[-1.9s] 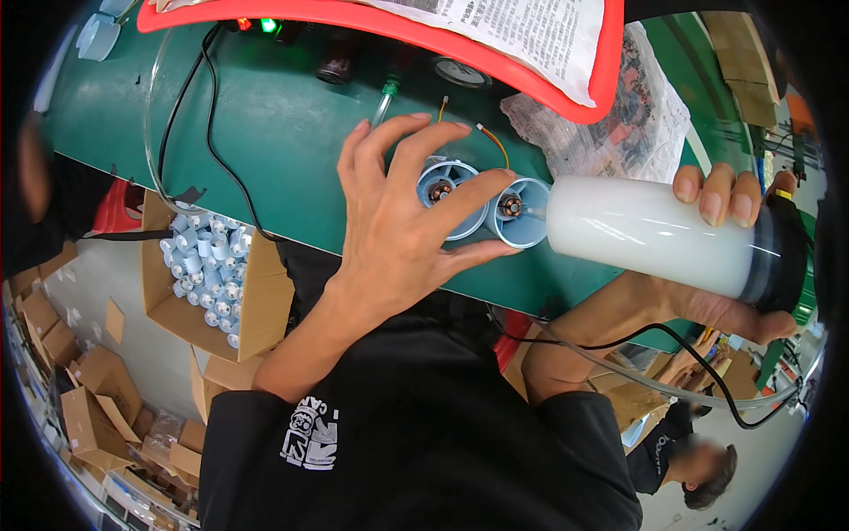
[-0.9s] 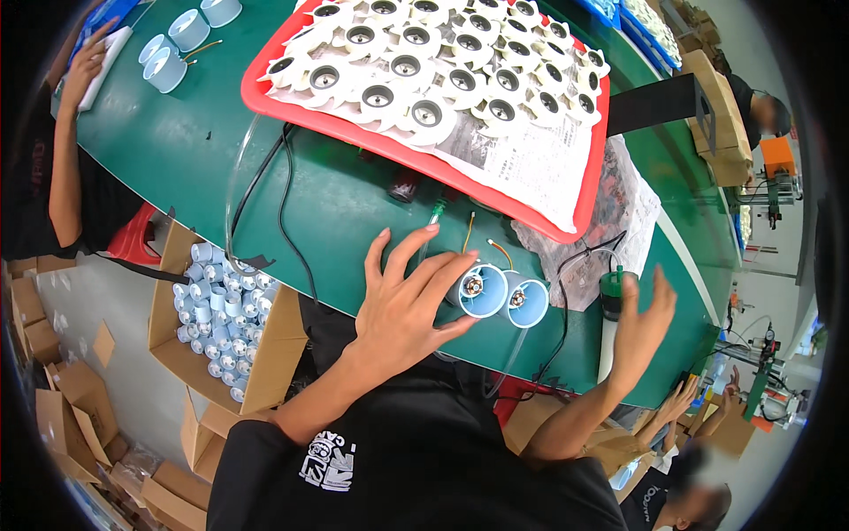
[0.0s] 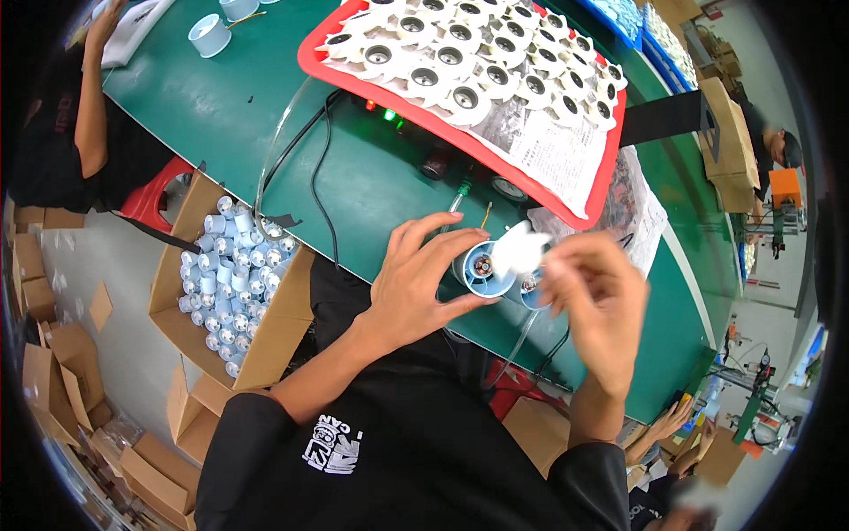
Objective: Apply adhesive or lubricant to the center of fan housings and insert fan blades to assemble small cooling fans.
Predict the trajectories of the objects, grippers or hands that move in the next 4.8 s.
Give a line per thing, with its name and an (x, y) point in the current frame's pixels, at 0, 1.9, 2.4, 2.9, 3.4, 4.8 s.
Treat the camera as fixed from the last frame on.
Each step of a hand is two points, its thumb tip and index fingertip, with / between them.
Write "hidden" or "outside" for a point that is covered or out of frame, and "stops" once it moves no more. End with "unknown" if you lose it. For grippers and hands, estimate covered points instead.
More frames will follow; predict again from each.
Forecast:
light blue fan housing: (484, 269) (477, 251) (484, 246) (484, 246) (484, 246) (507, 264)
light blue fan housing: (533, 288) (533, 288) (534, 288) (539, 286) (537, 283) (527, 315)
white fan blade: (519, 251) (478, 250) (482, 245) (482, 245) (482, 245) (497, 260)
white fan blade: hidden (579, 110) (578, 110) (548, 286) (543, 284) (525, 312)
left hand: (487, 298)/(483, 237) (473, 278)/(471, 222) (507, 304)/(525, 254) (505, 304)/(517, 266) (499, 302)/(514, 262) (499, 296)/(494, 276)
right hand: (546, 266)/(551, 257) (550, 221)/(566, 236) (577, 149)/(572, 126) (554, 286)/(553, 285) (544, 298)/(544, 292) (575, 319)/(575, 306)

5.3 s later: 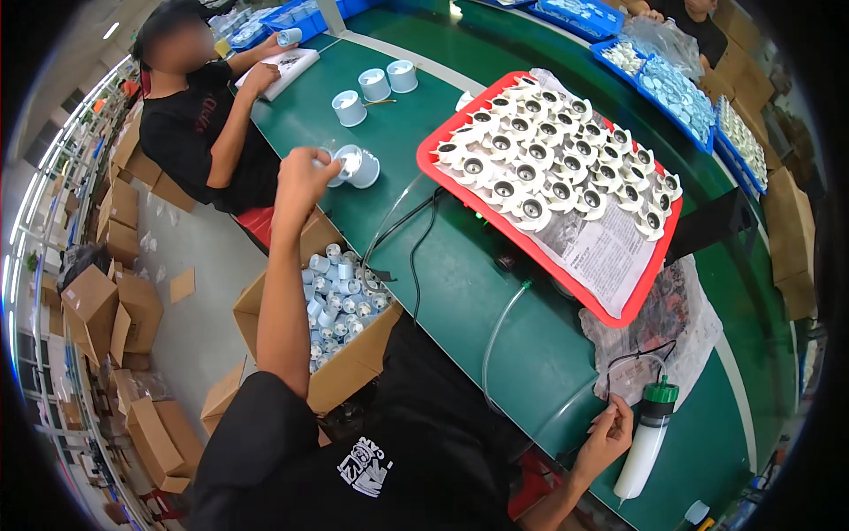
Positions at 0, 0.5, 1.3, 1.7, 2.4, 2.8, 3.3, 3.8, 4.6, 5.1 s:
white dispenser syringe with green cap: (646, 441) (646, 441) (646, 441) (646, 441) (650, 424) (687, 449) (663, 411) (648, 405) (649, 418) (711, 487)
light blue fan housing: (332, 169) (340, 106) (359, 105) (359, 105) (359, 105) (359, 105) hidden hidden hidden hidden
light blue fan housing: (358, 166) (359, 101) (382, 103) (382, 103) (382, 103) (382, 103) hidden hidden hidden hidden
light blue fan housing: (696, 512) (696, 512) (696, 512) (712, 492) (509, 376) (534, 382) (546, 388) (551, 394) (551, 395) (543, 388)
left hand: (338, 166)/(322, 171) (345, 100)/(331, 94) (425, 260)/(424, 274) (442, 276)/(439, 291) (511, 392)/(532, 350) (523, 397)/(548, 350) (531, 398)/(555, 356) (533, 399)/(552, 356) (532, 400)/(548, 356) (522, 386)/(543, 372)
right hand: (611, 406)/(610, 396) (604, 409)/(603, 400) (733, 479)/(729, 500) (717, 492)/(711, 500) (639, 412)/(670, 399) (668, 443)/(702, 424) (711, 460)/(734, 334) (693, 455)/(707, 335) (683, 473)/(694, 385) unknown

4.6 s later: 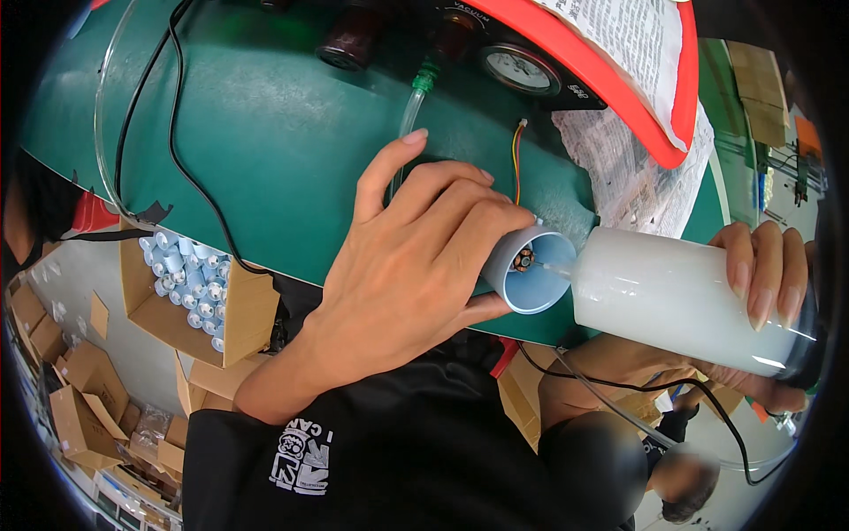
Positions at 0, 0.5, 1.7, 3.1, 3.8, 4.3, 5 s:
white dispenser syringe with green cap: (692, 300) (738, 359) (654, 265) (667, 295) stops
light blue fan housing: (532, 268) (515, 255) (506, 263) (507, 248) (495, 244) (496, 246) (507, 244)
white fan blade: outside outside outside outside (709, 194) (649, 228) (536, 258)
left hand: (508, 293)/(519, 219) (483, 274)/(520, 254) (457, 284)/(526, 249) (488, 279)/(517, 210) (466, 272)/(525, 218) (469, 277)/(528, 203) (478, 278)/(523, 199)
right hand: (757, 452)/(791, 317) (778, 419)/(808, 329) (642, 243)/(682, 234) outside (660, 207)/(687, 247) (615, 239)/(638, 273) (555, 259)/(561, 241)

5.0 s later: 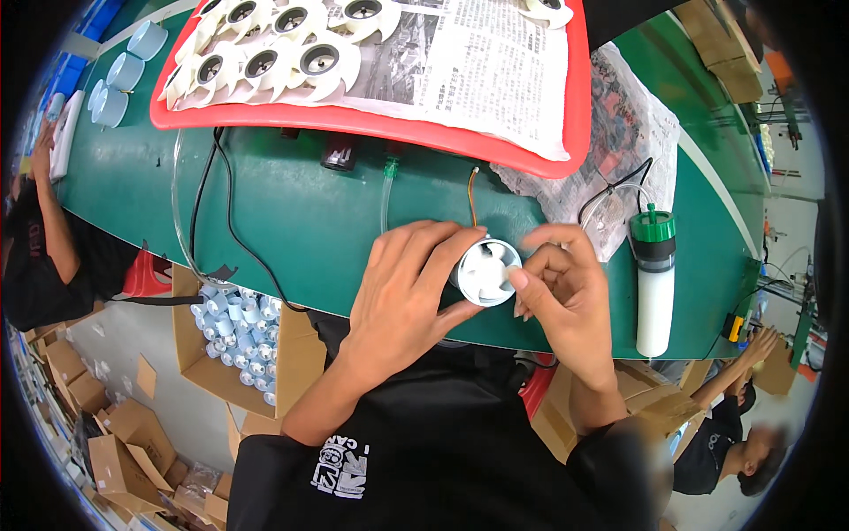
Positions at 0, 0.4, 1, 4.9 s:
light blue fan housing: (487, 271) (486, 272) (442, 253) (478, 271)
white fan blade: (487, 271) (486, 271) (424, 253) (477, 265)
left hand: (469, 301)/(480, 232) (466, 299)/(479, 231) (464, 295)/(402, 196) (474, 310)/(477, 241)
right hand: (515, 272)/(520, 257) (496, 299)/(513, 295) (472, 340)/(481, 273) unknown

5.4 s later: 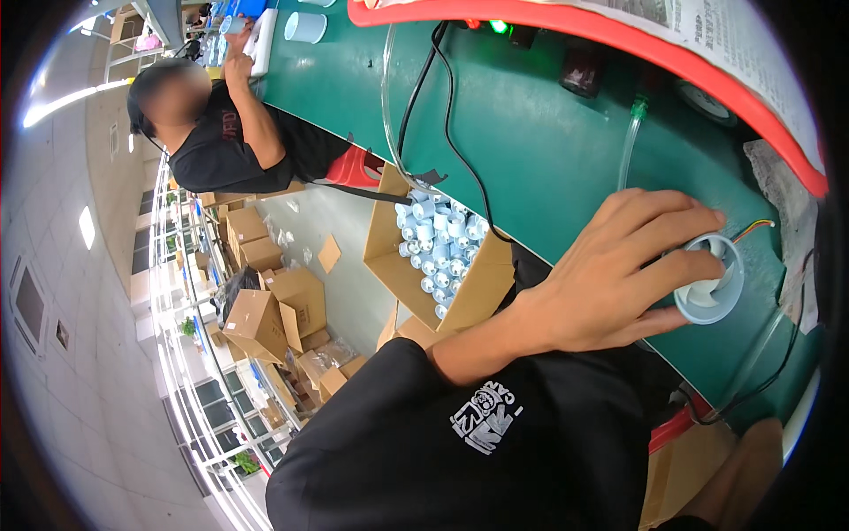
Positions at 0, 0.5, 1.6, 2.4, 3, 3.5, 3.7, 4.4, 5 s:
light blue fan housing: (707, 279) (269, 143) hidden hidden hidden hidden hidden hidden hidden
light blue fan housing: hidden hidden hidden hidden (782, 301) (683, 284) (693, 274) (708, 290) (711, 291)
left hand: (684, 315)/(714, 268) (272, 145)/(221, 154) (551, 243)/(543, 223) (573, 169)/(566, 202) (659, 281)/(656, 208) (668, 311)/(694, 248) (676, 313)/(715, 203) (687, 316)/(714, 241) unknown

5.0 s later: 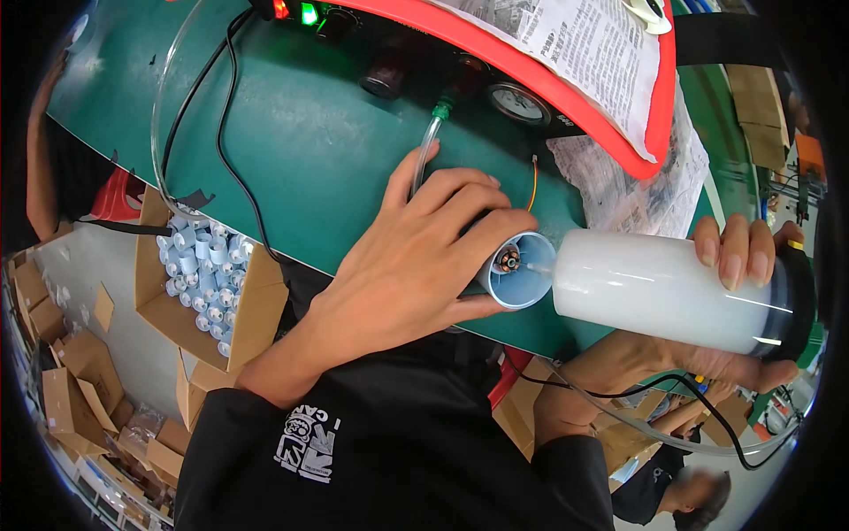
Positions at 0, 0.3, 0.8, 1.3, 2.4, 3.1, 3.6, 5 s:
white dispenser syringe with green cap: (683, 291) (680, 297) (679, 297) (716, 367) (682, 309) stops
light blue fan housing: (518, 269) (520, 269) (521, 268) (492, 274) (511, 259) (500, 263) (492, 262) (489, 258)
white fan blade: outside outside outside outside outside (537, 263) (523, 265) (499, 258)
right hand: (761, 416)/(784, 233) (751, 440)/(791, 244) (748, 441)/(795, 253) (778, 395)/(769, 314) (483, 41)/(464, 6) (564, 262)/(563, 254) (539, 239)/(551, 252) (513, 310)/(533, 304)

